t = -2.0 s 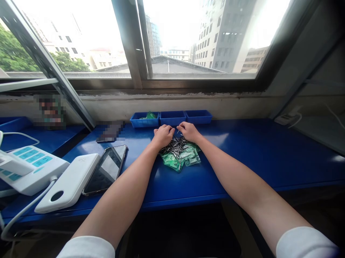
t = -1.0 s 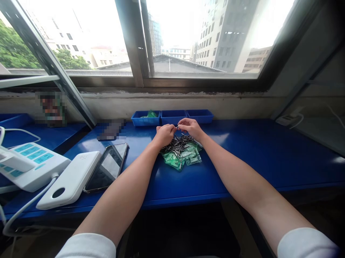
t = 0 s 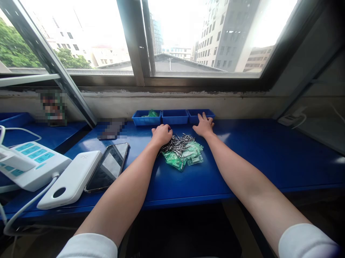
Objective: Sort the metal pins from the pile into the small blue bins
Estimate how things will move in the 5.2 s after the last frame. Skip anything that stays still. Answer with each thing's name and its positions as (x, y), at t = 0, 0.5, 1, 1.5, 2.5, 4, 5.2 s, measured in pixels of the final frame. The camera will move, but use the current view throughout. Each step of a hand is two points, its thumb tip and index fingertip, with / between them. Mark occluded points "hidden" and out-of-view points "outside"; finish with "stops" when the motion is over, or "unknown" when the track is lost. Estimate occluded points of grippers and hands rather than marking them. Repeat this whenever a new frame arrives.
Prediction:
right hand: (194, 127)/(198, 114) (180, 135)/(182, 136) (179, 134)/(181, 135) (179, 133)/(180, 129) (180, 125)/(180, 125) (178, 133)/(183, 135) (177, 122)/(180, 130)

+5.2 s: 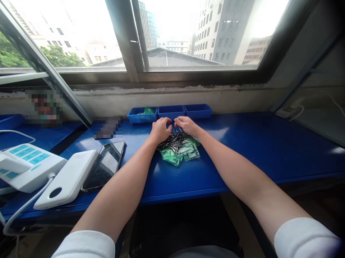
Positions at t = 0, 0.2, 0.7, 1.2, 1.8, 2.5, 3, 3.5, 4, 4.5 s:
left hand: (171, 125)/(172, 123) (171, 125)/(172, 121) (175, 127)/(177, 124) (176, 125)/(177, 127) (172, 122)/(172, 124) (170, 126)/(170, 125) (170, 128)/(171, 129) (171, 129)/(171, 130) (173, 127)/(173, 125) (175, 124)/(176, 126)
right hand: (172, 118)/(176, 126) (173, 118)/(177, 125) (172, 124)/(177, 123) (173, 121)/(179, 121) (178, 120)/(177, 120) (192, 122)/(197, 110) (179, 125)/(180, 123) (174, 133)/(177, 134) (174, 128)/(177, 125) (174, 120)/(178, 121)

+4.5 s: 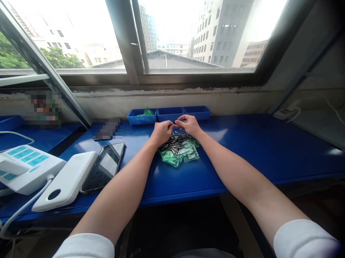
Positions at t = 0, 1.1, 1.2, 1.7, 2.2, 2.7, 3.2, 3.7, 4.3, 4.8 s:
metal pin: (175, 124) (192, 108) (195, 106) hidden hidden hidden hidden hidden hidden hidden
metal pin: hidden hidden hidden hidden hidden (173, 130) (175, 124) (175, 124) (180, 117) hidden
left hand: (174, 125)/(175, 127) (167, 124)/(167, 128) (167, 125)/(167, 128) (168, 127)/(168, 129) (170, 130)/(170, 132) (171, 128)/(172, 126) (173, 124)/(173, 128) (172, 123)/(172, 131) (172, 123)/(171, 126) (172, 128)/(171, 129)
right hand: (174, 121)/(178, 122) (190, 120)/(192, 110) (191, 121)/(194, 110) (189, 122)/(190, 113) (176, 132)/(177, 133) (174, 127)/(175, 128) (176, 125)/(178, 125) (178, 123)/(177, 123) (184, 117)/(182, 118) (194, 120)/(197, 109)

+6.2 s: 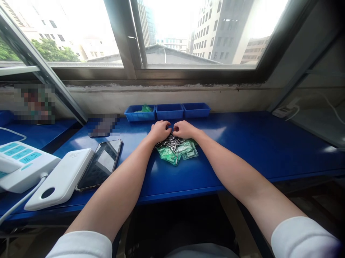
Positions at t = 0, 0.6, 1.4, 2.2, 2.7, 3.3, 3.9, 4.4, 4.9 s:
left hand: (171, 129)/(171, 127) (168, 127)/(172, 126) (172, 121)/(173, 124) (170, 120)/(170, 116) (168, 124)/(167, 119) (171, 128)/(170, 127) (171, 129)/(170, 128) (172, 128)/(172, 129) (172, 128)/(173, 130)
right hand: (174, 133)/(176, 134) (174, 132)/(173, 133) (175, 119)/(178, 123) (180, 117)/(179, 116) (193, 119)/(198, 108) (177, 126)/(178, 126) (175, 133)/(175, 133) stops

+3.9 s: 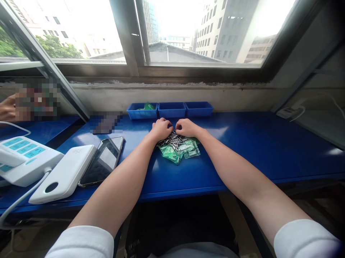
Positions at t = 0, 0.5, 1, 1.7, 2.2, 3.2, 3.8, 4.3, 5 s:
left hand: (173, 127)/(172, 126) (173, 126)/(173, 127) (174, 126)/(175, 129) (175, 121)/(175, 123) (174, 120)/(174, 126) (169, 120)/(168, 121) (171, 126)/(170, 127) (172, 126)/(172, 127) (174, 122)/(175, 125)
right hand: (177, 131)/(177, 132) (175, 130)/(177, 131) (176, 131)/(175, 130) (175, 121)/(176, 122) (176, 122)/(176, 123) (176, 120)/(180, 108) (177, 131)/(177, 131) (177, 127)/(178, 129) (176, 119)/(179, 128)

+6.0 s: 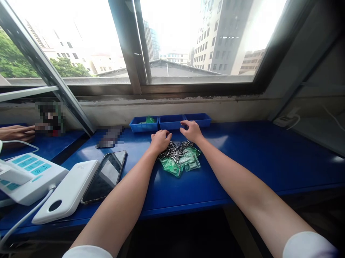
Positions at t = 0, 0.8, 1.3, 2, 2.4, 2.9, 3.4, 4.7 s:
pile of metal pins and green bags: (180, 157) (180, 157) (180, 157) (180, 157) (175, 147) (173, 142) (174, 141) (178, 143)
left hand: (171, 133)/(170, 136) (172, 134)/(170, 138) (176, 137)/(173, 140) (173, 155)/(166, 138) (176, 163)/(169, 137) (167, 125)/(168, 131) (170, 131)/(168, 133) (176, 130)/(177, 128)
right hand: (181, 128)/(179, 123) (175, 128)/(173, 118) (179, 136)/(179, 136) (187, 168)/(181, 139) (176, 154)/(178, 140) (177, 141)/(174, 133) (180, 136)/(175, 131) (177, 130)/(179, 127)

